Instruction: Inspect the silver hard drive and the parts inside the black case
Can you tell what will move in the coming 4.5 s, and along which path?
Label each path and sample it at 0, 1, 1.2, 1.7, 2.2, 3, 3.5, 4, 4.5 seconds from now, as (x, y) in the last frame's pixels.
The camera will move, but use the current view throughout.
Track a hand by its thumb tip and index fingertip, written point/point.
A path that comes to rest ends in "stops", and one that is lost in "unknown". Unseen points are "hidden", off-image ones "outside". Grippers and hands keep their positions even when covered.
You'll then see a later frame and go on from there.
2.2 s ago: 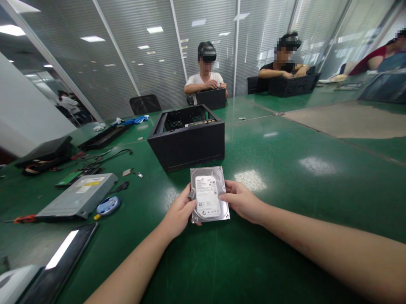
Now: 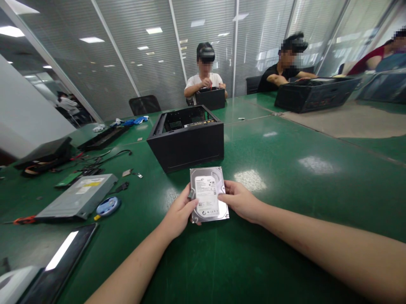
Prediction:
silver hard drive: (209, 194) (209, 194) (209, 194) (209, 194) (209, 195) (190, 208) (195, 209) (198, 210) (198, 210)
left hand: (201, 200)/(198, 181) (199, 200)/(198, 181) (199, 200)/(198, 181) (201, 202)/(199, 181) (199, 202)/(199, 181) (170, 203)/(200, 201) (172, 204)/(195, 199) (176, 206)/(206, 202) (178, 210)/(207, 201)
right hand: (217, 200)/(211, 186) (218, 200)/(211, 186) (218, 200)/(211, 186) (218, 200)/(212, 186) (219, 199)/(212, 186) (218, 269)/(190, 226) (215, 256)/(195, 213) (217, 254)/(197, 221) (217, 249)/(198, 220)

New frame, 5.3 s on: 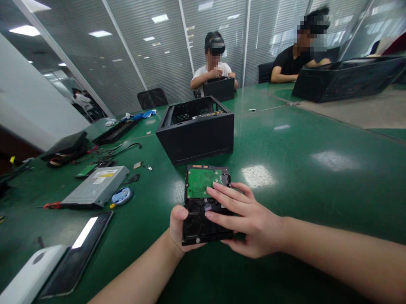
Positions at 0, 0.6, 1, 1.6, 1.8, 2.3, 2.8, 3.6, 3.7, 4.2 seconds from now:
silver hard drive: (208, 204) (208, 207) (207, 205) (208, 205) (208, 205) (207, 200) (209, 199) (207, 198) (204, 196) (161, 175)
left hand: (187, 213)/(218, 198) (187, 233)/(219, 193) (188, 227)/(214, 190) (189, 225)/(218, 188) (189, 225)/(221, 189) (191, 201)/(215, 195) (195, 199)/(217, 197) (194, 195)/(216, 196) (190, 191)/(214, 193) (169, 188)/(154, 163)
right hand: (228, 235)/(208, 216) (232, 225)/(209, 215) (232, 225)/(208, 215) (231, 226)/(209, 210) (231, 227)/(210, 210) (230, 230)/(207, 218) (227, 232)/(201, 233) (227, 233)/(203, 232) (229, 234)/(205, 223) (231, 230)/(214, 208)

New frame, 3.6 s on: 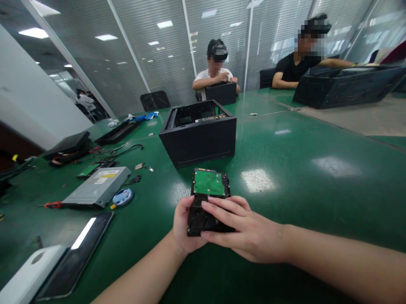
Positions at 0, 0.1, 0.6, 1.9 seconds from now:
silver hard drive: (210, 201) (207, 199) (164, 177) (154, 182)
left hand: (197, 197)/(219, 199) (193, 193)/(216, 196) (171, 189)/(157, 165) (164, 185)/(150, 175)
right hand: (229, 237)/(205, 235) (231, 237)/(207, 226) (233, 234)/(217, 211) (197, 150)/(197, 132)

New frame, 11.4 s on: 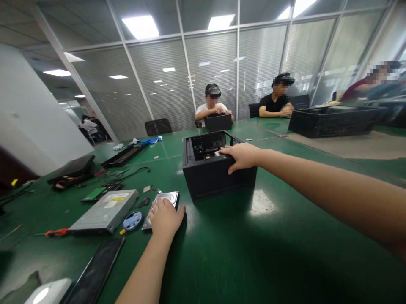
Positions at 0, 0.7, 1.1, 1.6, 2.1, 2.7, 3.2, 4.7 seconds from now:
silver hard drive: (162, 209) (169, 201) (223, 212) (227, 211) stops
open black computer case: (218, 165) (212, 154) stops
left hand: (181, 205)/(165, 200) (181, 205)/(163, 196) (211, 204)/(220, 206) (213, 204)/(216, 209) (219, 209)/(219, 200) (215, 208)/(217, 200) (211, 207)/(217, 200) (217, 210)/(220, 203)
right hand: (229, 174)/(219, 152) (219, 187)/(217, 165) (236, 216)/(224, 208) (235, 211)/(227, 204) (239, 200)/(225, 205) (240, 200)/(224, 206) (240, 200)/(225, 207) (236, 207)/(226, 203)

